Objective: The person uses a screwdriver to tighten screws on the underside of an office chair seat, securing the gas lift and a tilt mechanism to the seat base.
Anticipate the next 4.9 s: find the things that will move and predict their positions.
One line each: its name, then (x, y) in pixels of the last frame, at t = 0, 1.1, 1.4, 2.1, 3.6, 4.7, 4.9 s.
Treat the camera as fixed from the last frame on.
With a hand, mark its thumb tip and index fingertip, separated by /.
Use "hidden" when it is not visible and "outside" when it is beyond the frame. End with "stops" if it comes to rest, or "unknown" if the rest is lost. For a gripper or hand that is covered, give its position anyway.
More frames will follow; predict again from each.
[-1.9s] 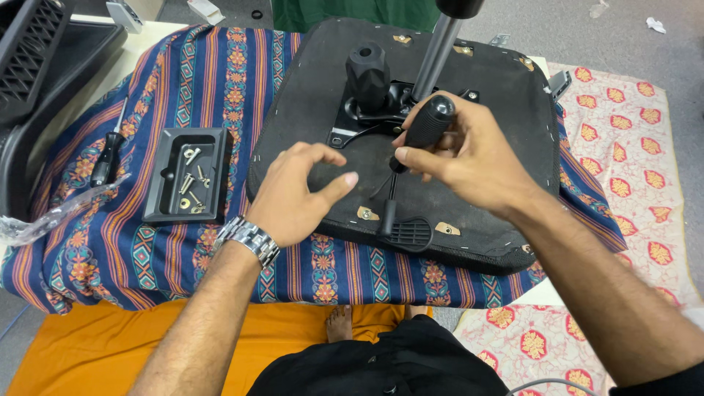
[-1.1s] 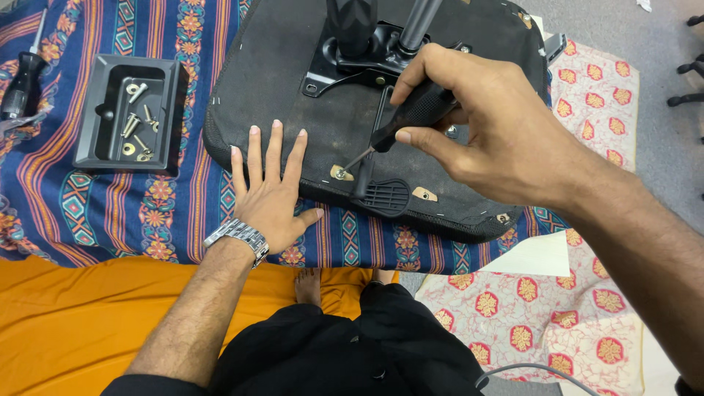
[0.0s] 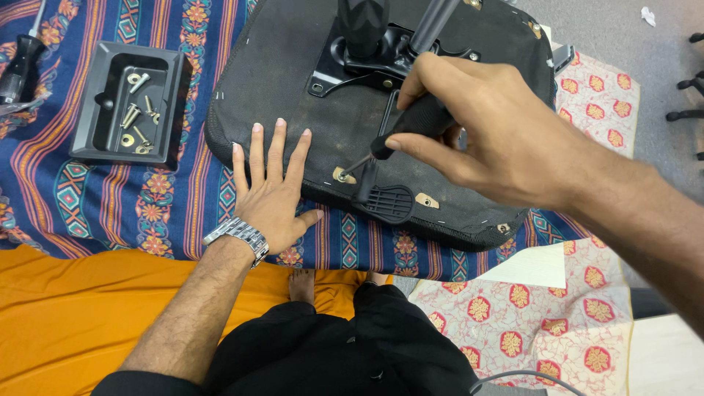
black-handled screwdriver: (411, 125) (372, 122) (366, 119) (386, 114) (375, 121) (380, 135) (403, 103)
left hand: (320, 219)/(305, 132) (316, 225)/(305, 136) (314, 229)/(304, 138) (319, 232)/(308, 139) (351, 169)/(348, 175) (391, 164)/(371, 128) (391, 148)/(390, 123)
right hand: (393, 146)/(409, 103) (374, 127)/(415, 104) (399, 124)/(358, 100) (353, 128)/(431, 124) (382, 136)/(375, 100) (365, 96)/(452, 101) (372, 122)/(419, 97)

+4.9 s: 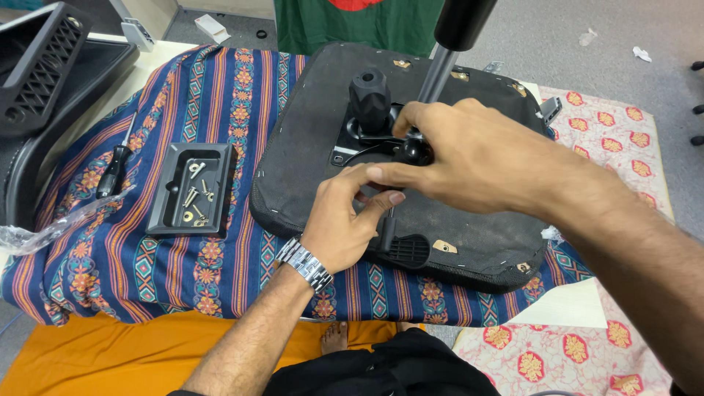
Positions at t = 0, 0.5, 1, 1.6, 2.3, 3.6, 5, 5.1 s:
black-handled screwdriver: (405, 156) (409, 174) (405, 169) (412, 169) (403, 158) (394, 175) (397, 164) (389, 158)
left hand: (400, 192)/(397, 172) (405, 207)/(390, 180) (351, 254)/(321, 185) (347, 258)/(320, 180) stops
right hand: (381, 174)/(417, 150) (387, 180)/(423, 179) (381, 188)/(391, 170) (393, 188)/(398, 170) (396, 189)/(389, 171) (394, 201)/(376, 186) (387, 183)/(400, 155) (375, 185)/(376, 153)

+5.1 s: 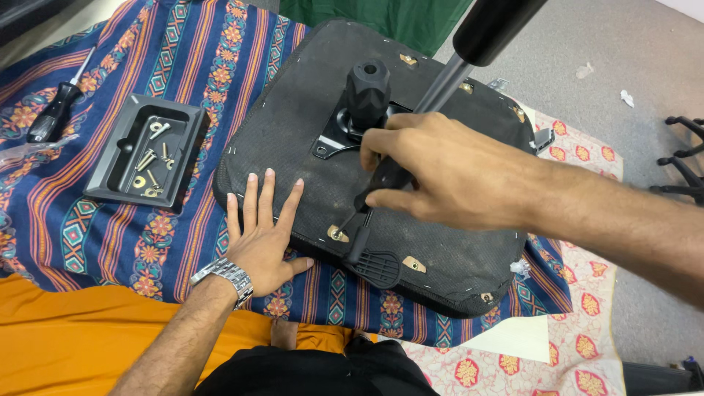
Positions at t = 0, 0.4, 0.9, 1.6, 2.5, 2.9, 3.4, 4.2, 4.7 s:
black-handled screwdriver: (384, 179) (376, 197) (368, 190) (383, 194) (379, 195) (381, 192) (382, 193) (387, 197) (383, 199)
right hand: (362, 206)/(370, 169) (363, 227)/(370, 192) (360, 204)/(385, 183) (385, 208)/(381, 191) (385, 209)/(386, 201) (386, 205)/(390, 196) (390, 208)/(393, 194) (386, 215)/(384, 198) (376, 211)/(398, 188)

